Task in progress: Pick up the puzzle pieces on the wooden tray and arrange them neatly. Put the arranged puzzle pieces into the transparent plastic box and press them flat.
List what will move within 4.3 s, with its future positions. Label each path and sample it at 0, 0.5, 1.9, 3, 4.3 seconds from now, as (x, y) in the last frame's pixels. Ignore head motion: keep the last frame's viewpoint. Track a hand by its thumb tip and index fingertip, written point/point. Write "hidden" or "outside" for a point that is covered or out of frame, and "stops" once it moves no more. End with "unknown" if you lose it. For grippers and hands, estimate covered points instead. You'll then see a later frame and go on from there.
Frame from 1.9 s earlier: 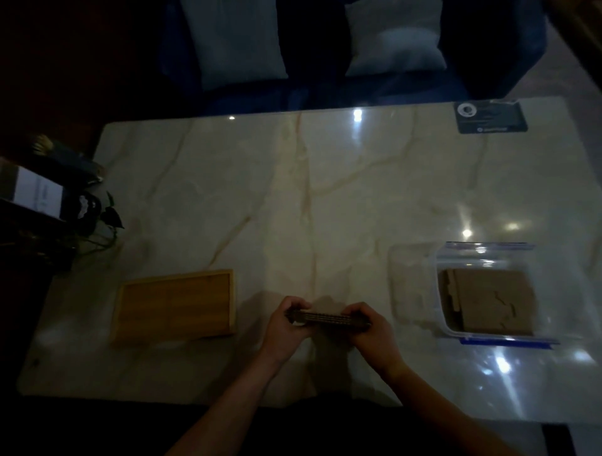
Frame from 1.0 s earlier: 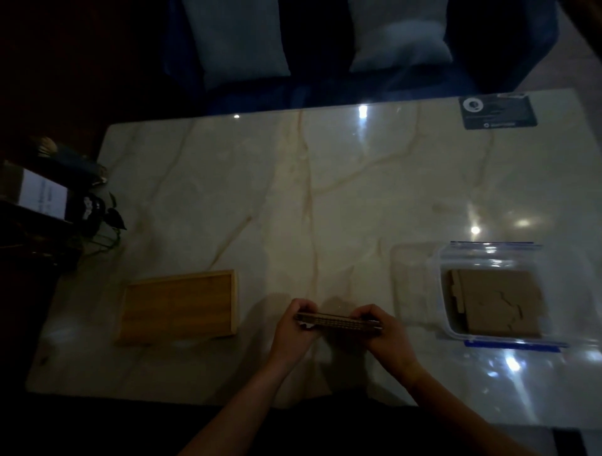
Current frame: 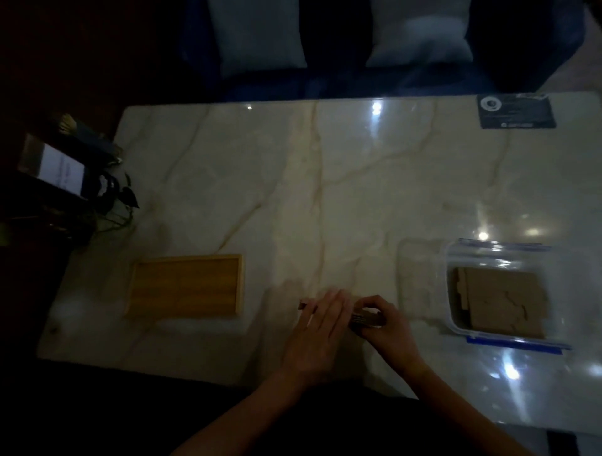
stack of brown cardboard puzzle pieces: (346, 314) (344, 311) (347, 312) (346, 322) (383, 363)
left hand: (337, 343)/(345, 301) (275, 319)/(243, 280) (325, 315)/(322, 303) (325, 325)/(322, 310) (355, 351)/(354, 329)
right hand: (349, 326)/(354, 310) (356, 326)/(355, 312) (354, 327)/(359, 314) (363, 333)/(362, 323) (414, 373)/(418, 358)

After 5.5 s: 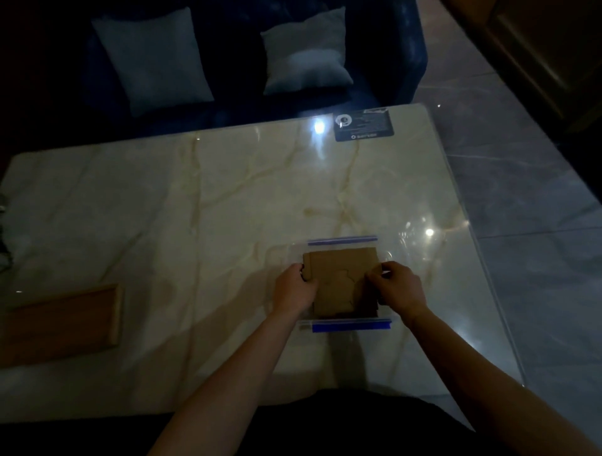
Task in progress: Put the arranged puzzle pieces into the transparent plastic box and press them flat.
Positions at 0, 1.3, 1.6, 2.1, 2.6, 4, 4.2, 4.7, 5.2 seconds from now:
left hand: (316, 277)/(314, 271) (333, 278)/(330, 271) (335, 281)/(325, 271) (345, 275)/(340, 251) (344, 289)/(340, 257) (344, 286)/(332, 256) (342, 287)/(332, 256) (328, 273)/(303, 262) (325, 277)/(330, 279)
right hand: (368, 271)/(373, 268) (363, 277)/(364, 275) (364, 280)/(366, 276) (347, 310)/(363, 270) (342, 319)/(362, 282) (348, 318)/(368, 290) (348, 320)/(367, 290) (363, 280)/(377, 255) (362, 282)/(360, 276)

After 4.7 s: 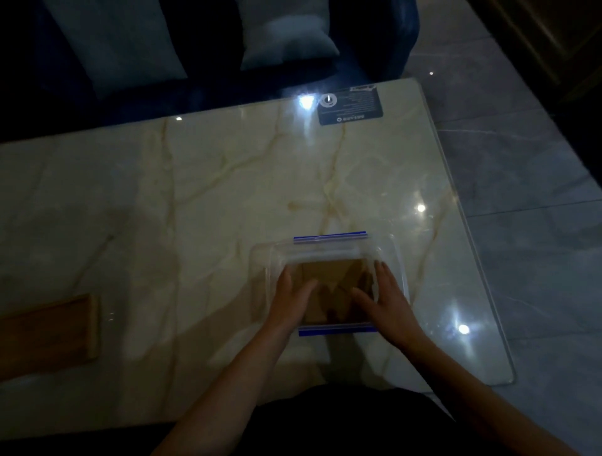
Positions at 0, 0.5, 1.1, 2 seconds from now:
left hand: (314, 276)/(288, 262) (311, 281)/(317, 282) (311, 288)/(314, 288) (328, 300)/(322, 258)
right hand: (350, 285)/(366, 255) (350, 284)/(348, 277) (351, 289)/(353, 282) (341, 330)/(363, 283)

